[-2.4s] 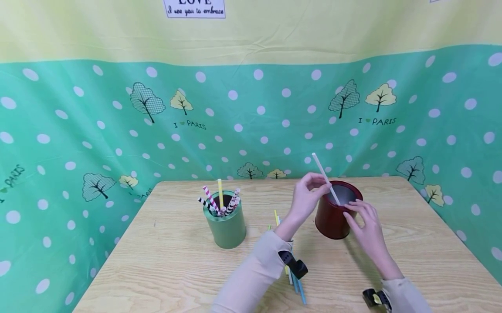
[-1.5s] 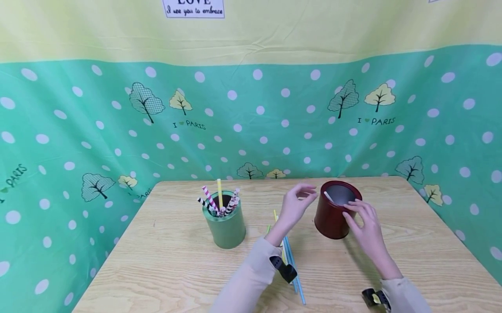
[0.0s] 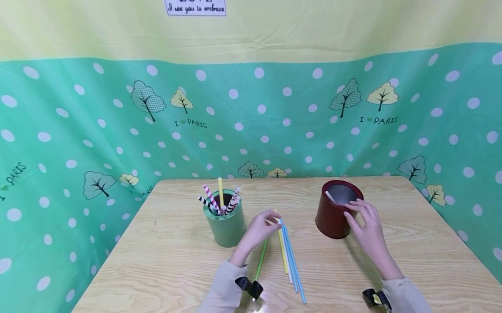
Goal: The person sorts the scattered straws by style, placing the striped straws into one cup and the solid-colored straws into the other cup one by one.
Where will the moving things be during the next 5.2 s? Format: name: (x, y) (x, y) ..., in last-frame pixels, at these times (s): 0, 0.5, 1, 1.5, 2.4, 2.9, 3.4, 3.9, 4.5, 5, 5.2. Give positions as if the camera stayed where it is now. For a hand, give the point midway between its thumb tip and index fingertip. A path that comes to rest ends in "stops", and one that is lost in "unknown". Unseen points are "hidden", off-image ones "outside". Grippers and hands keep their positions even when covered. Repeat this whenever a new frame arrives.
green straw: (261, 259) (261, 259) (261, 259) (261, 259) (261, 260) (259, 259) (259, 258) (268, 252) (282, 233) (290, 211) (293, 205)
left hand: (279, 223) (270, 229) (266, 236) (264, 240) (265, 244) (263, 244) (264, 244) (271, 236) (280, 218) (286, 200) (287, 196)

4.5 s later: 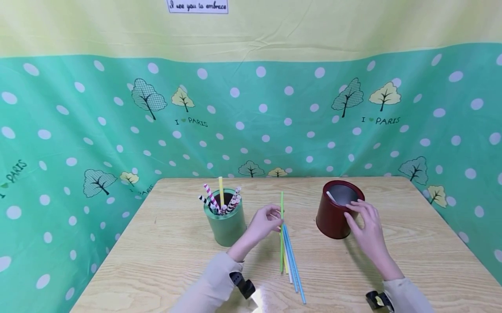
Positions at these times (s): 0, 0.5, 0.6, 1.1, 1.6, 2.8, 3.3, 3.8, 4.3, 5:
green straw: (282, 233) (291, 211) (294, 205) (299, 189) (310, 179) (324, 193) (333, 197) stops
left hand: (280, 218) (286, 200) (288, 196) (292, 181) (304, 176) (320, 185) (306, 200) (289, 222) (278, 231) (277, 236)

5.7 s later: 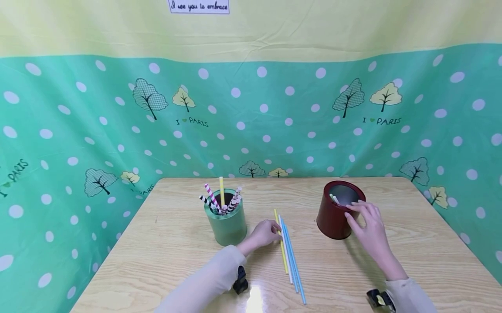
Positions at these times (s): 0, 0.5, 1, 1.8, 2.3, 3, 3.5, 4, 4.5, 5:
yellow straw: (281, 241) (277, 241) (275, 241) (272, 241) (278, 237) (283, 226) (288, 214) (294, 200) (301, 185) (302, 169)
left hand: (279, 237) (277, 237) (276, 237) (273, 236) (276, 228) (281, 218) (288, 208) (294, 197) (302, 183) (304, 172)

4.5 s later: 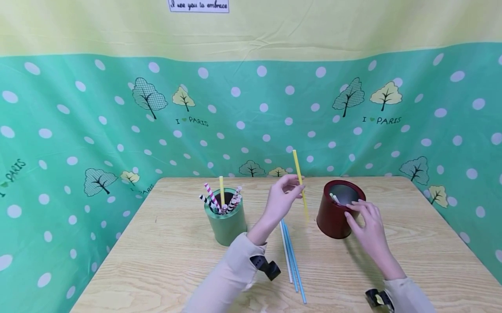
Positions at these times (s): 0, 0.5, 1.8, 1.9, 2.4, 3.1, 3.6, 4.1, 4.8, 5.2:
yellow straw: (301, 184) (302, 169) (320, 175) (320, 176) (327, 183) (333, 197) stops
left hand: (302, 183) (305, 171) (321, 176) (322, 177) (327, 181) (317, 194) (306, 205) (296, 218) (284, 231) (281, 233)

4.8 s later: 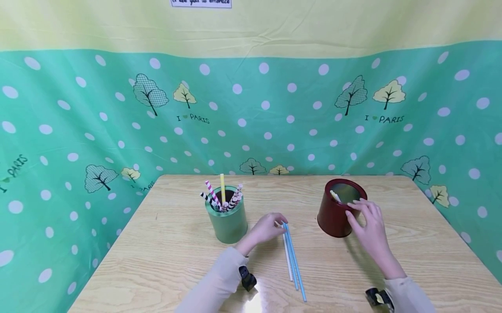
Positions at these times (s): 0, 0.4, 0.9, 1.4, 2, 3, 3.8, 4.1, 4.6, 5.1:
pale pink straw: (286, 247) (286, 247) (286, 247) (286, 246) (280, 247) (275, 245) (278, 239) (280, 236) (284, 233) (288, 222)
left hand: (285, 229) (282, 231) (281, 232) (281, 233) (280, 234) (278, 233) (279, 224) (280, 220) (283, 216) (287, 207)

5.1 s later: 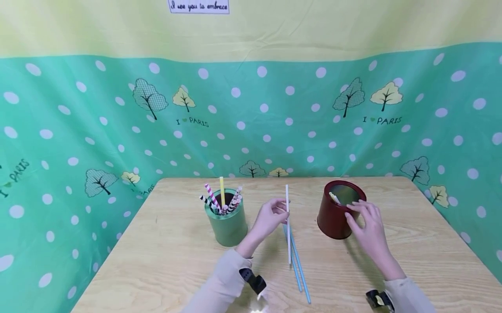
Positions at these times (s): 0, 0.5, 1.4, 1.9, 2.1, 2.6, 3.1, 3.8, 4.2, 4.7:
pale pink straw: (288, 224) (296, 183) (318, 173) (328, 180) (330, 185) (336, 198) stops
left hand: (286, 209) (297, 183) (314, 169) (325, 175) (328, 179) (319, 188) (306, 200) (293, 220) (288, 228) (286, 236)

